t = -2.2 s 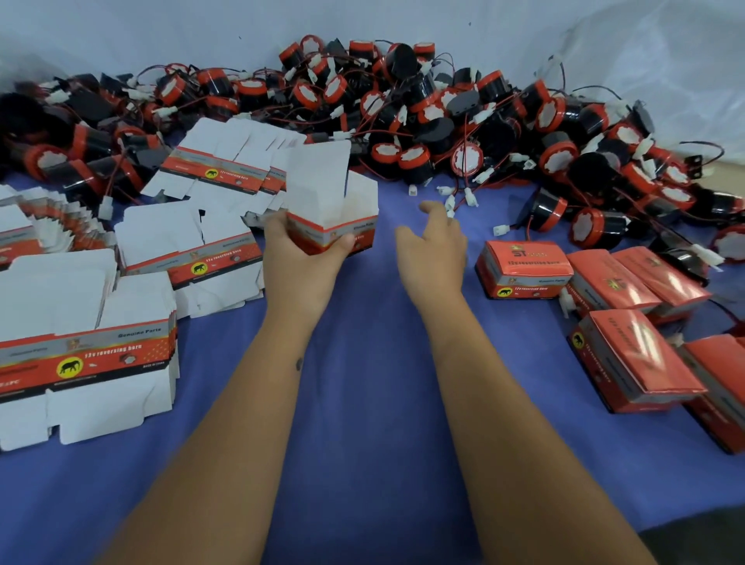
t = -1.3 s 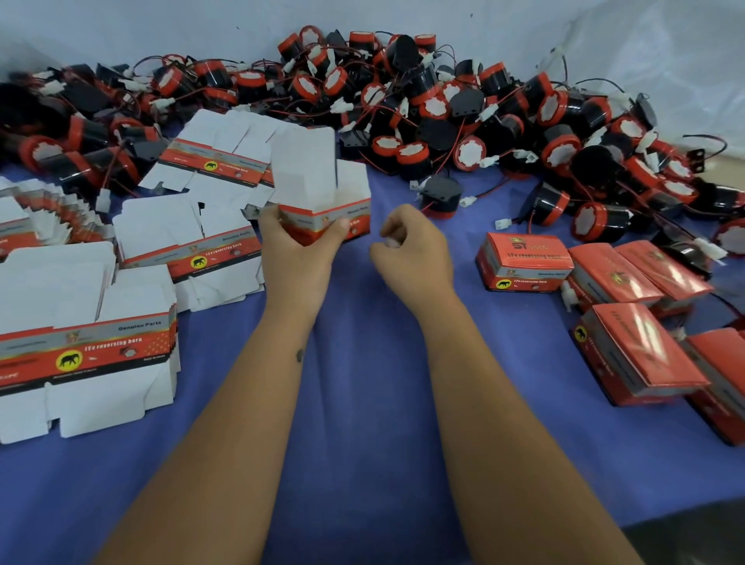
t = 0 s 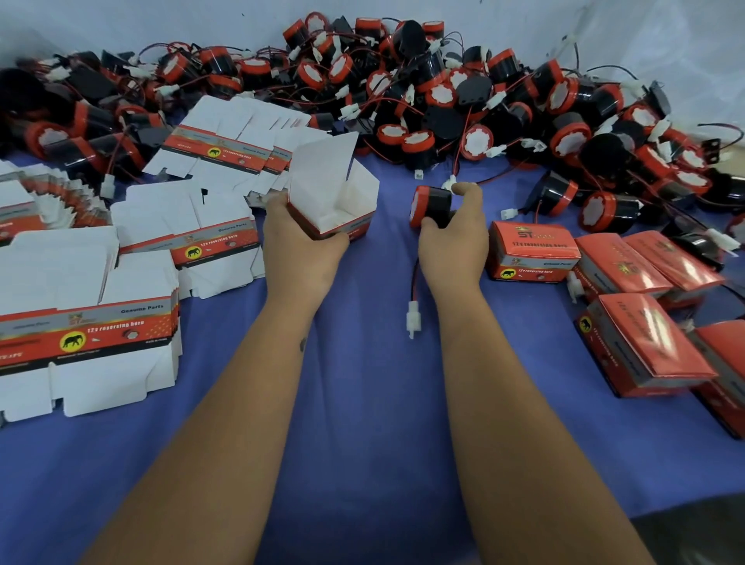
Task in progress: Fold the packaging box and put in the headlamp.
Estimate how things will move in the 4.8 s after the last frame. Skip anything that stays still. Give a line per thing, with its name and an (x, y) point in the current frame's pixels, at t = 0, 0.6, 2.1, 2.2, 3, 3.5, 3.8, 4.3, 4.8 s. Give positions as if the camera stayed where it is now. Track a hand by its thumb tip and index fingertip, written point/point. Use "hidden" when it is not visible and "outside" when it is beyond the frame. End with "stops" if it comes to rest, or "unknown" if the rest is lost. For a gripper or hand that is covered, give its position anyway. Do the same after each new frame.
red and white packaging box: (333, 200) (340, 194) (333, 202) (332, 201) (357, 213) (357, 213) (356, 217) (357, 221) (353, 225)
black and red wired headlamp: (432, 207) (345, 201) (327, 209) (325, 208) (355, 218) (349, 219) (344, 217) (346, 217) (350, 218)
left hand: (351, 226)/(304, 192) (364, 233)/(326, 192) (354, 226)/(311, 195) (352, 225)/(309, 194) (381, 244)/(346, 207) (374, 243)/(338, 197) (355, 237)/(330, 187) (337, 209)/(346, 194) (332, 222)/(322, 192)
right hand: (431, 220)/(451, 189) (363, 213)/(372, 187) (412, 212)/(411, 226) (417, 229)/(426, 242) (385, 177)/(389, 188) (382, 207)/(390, 230) (375, 198)/(381, 225) (382, 209)/(387, 210) (366, 215)/(377, 203)

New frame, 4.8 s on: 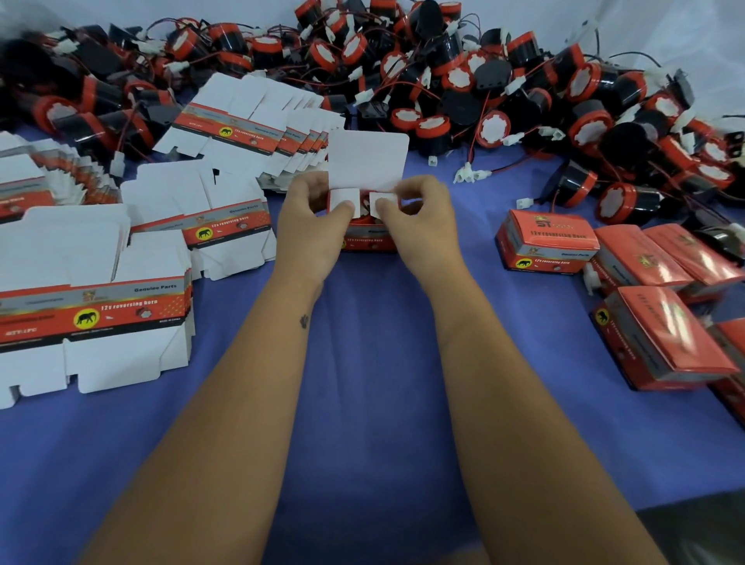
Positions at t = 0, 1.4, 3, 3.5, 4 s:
red and white packaging box: (367, 210) (366, 220) (374, 188) (690, 245) (688, 257)
left hand: (346, 206)/(336, 175) (353, 213)/(367, 184) (378, 213)/(370, 162) (691, 293)/(679, 197) (362, 192)/(370, 179)
right hand: (380, 200)/(392, 188) (374, 211)/(373, 190) (433, 212)/(425, 190) unknown

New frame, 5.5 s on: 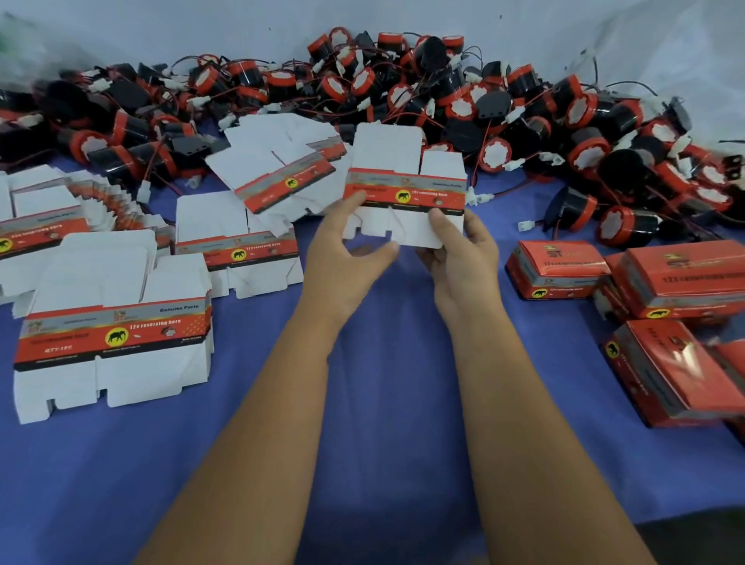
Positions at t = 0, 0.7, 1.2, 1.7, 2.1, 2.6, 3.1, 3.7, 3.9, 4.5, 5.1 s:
red and white packaging box: (405, 190) (367, 200) (378, 210) (380, 214) (356, 210) (400, 203) (401, 226) (380, 232) (380, 233) (379, 233) (375, 240)
left hand: (389, 244)/(370, 195) (318, 215)/(310, 194) (353, 233)/(323, 183) (352, 215)/(356, 198) (310, 214)/(330, 195) (362, 215)/(366, 216) (383, 204)/(389, 198) (328, 192)/(368, 179) (354, 204)/(373, 179) (350, 209)/(349, 182) (348, 217)/(359, 213)
right hand: (428, 215)/(432, 205) (364, 255)/(420, 191) (394, 210)/(412, 206) (360, 232)/(394, 190) (366, 257)/(385, 176) (415, 196)/(423, 181) (402, 192)/(408, 201) (398, 221)/(393, 211) (397, 228)/(391, 211) (401, 222)/(387, 187) (401, 226)/(390, 216)

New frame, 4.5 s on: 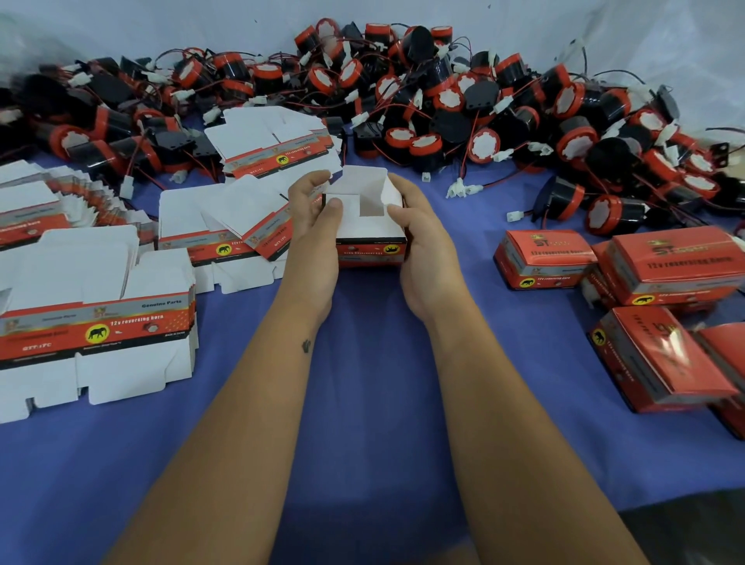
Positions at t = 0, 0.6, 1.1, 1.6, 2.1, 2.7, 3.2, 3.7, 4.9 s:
red and white packaging box: (367, 225) (363, 232) (366, 232) (369, 229) (373, 232) (365, 196) (339, 117) (327, 119) (344, 190)
black and red wired headlamp: hidden hidden hidden hidden hidden hidden hidden (411, 125) (394, 182)
left hand: (334, 201)/(333, 173) (332, 208)/(343, 204) (334, 196)/(355, 184) (349, 219)/(360, 184) (353, 204)/(319, 163) (358, 201)/(334, 178) (353, 119)/(321, 130) (340, 121)/(318, 134) (366, 223)/(328, 191)
right hand: (386, 213)/(372, 178) (386, 217)/(375, 206) (387, 207)/(374, 196) (390, 216)/(376, 197) (391, 215)/(385, 210) (383, 206)/(394, 175) (470, 137)/(510, 127) (395, 115)/(420, 103) (371, 201)/(409, 158)

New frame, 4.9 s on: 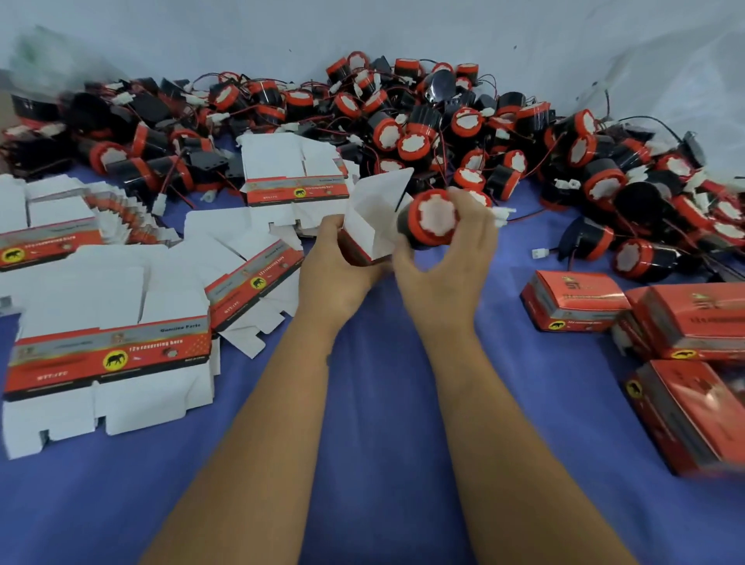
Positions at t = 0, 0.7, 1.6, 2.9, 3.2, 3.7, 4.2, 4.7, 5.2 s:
red and white packaging box: (375, 221) (377, 229) (388, 255) (385, 257) stops
black and red wired headlamp: (428, 218) (368, 239) (376, 256) (369, 256) (369, 256) (375, 259) (379, 257) (376, 258) (373, 260)
left hand: (395, 255)/(359, 221) (390, 260)/(355, 220) (381, 290)/(379, 233) (383, 252)/(374, 224) (379, 250)/(371, 222) (373, 232)/(370, 217) (375, 242)/(368, 219) (380, 232)/(371, 217) (375, 252)/(378, 225)
right hand: (403, 235)/(444, 195) (430, 230)/(422, 257) (410, 218)/(408, 212) (408, 242)/(402, 236) (424, 226)/(402, 225) (403, 244)/(394, 230) (414, 235)/(415, 228) (392, 240)/(395, 233) (399, 245)/(391, 243)

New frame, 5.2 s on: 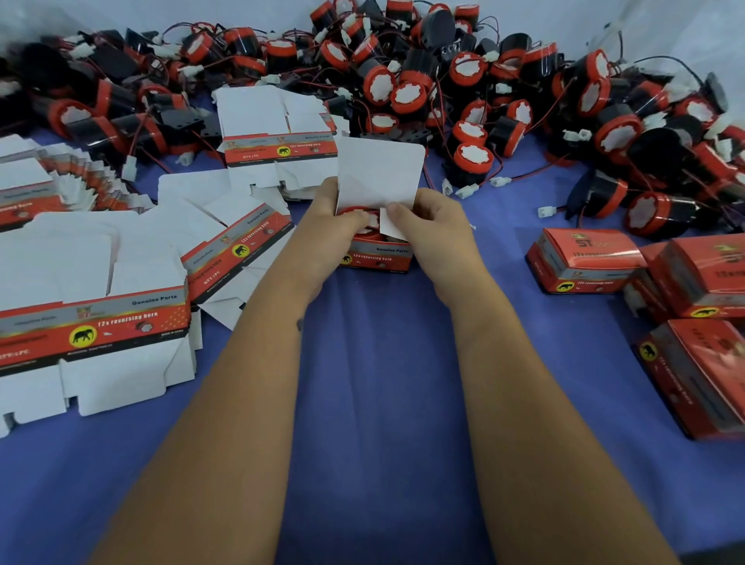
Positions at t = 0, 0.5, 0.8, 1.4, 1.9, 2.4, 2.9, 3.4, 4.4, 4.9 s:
red and white packaging box: (377, 221) (374, 222) (376, 237) (378, 230) (378, 225) (376, 226) (374, 222) (375, 221) (377, 216) (527, 217)
left hand: (367, 212)/(370, 182) (323, 184)/(351, 175) (350, 211)/(361, 192) (363, 214)/(374, 197) (363, 223)/(366, 193) (354, 205)/(365, 183) (365, 227)/(365, 188) (334, 221)/(357, 191) (359, 222)/(373, 211) (359, 218)/(382, 211)
right hand: (394, 204)/(385, 203) (382, 204)/(384, 200) (388, 206)/(387, 201) (401, 201)/(391, 196) (382, 233)/(378, 194) (389, 210)/(381, 188) (390, 212)/(389, 193) (394, 214)/(395, 195) (384, 233)/(400, 218) (458, 206)/(463, 185)

